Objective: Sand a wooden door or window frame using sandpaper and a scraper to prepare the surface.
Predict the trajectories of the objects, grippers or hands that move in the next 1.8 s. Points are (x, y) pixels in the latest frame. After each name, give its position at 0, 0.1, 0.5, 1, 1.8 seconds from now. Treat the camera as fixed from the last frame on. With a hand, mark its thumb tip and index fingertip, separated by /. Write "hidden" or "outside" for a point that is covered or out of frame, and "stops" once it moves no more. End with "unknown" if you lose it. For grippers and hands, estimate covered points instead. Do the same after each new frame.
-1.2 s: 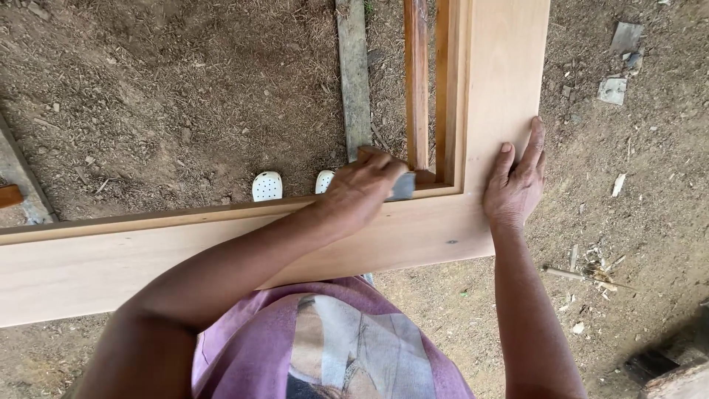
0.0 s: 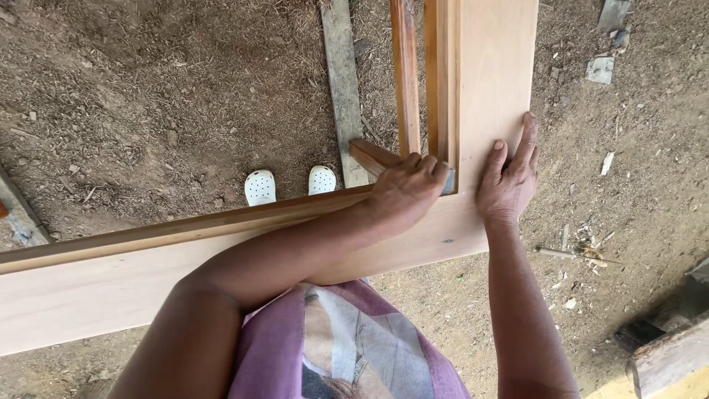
folded grey sandpaper: (445, 180) (443, 181) (233, 220) (270, 218) (128, 245)
left hand: (418, 185)/(432, 167) (413, 188)/(428, 169) (226, 225)/(236, 208) (246, 219)/(259, 205) (110, 250)/(119, 233)
right hand: (502, 140)/(532, 116) (502, 141)/(532, 116) (502, 143)/(533, 118) (499, 150)/(535, 122) (517, 146)/(533, 142)

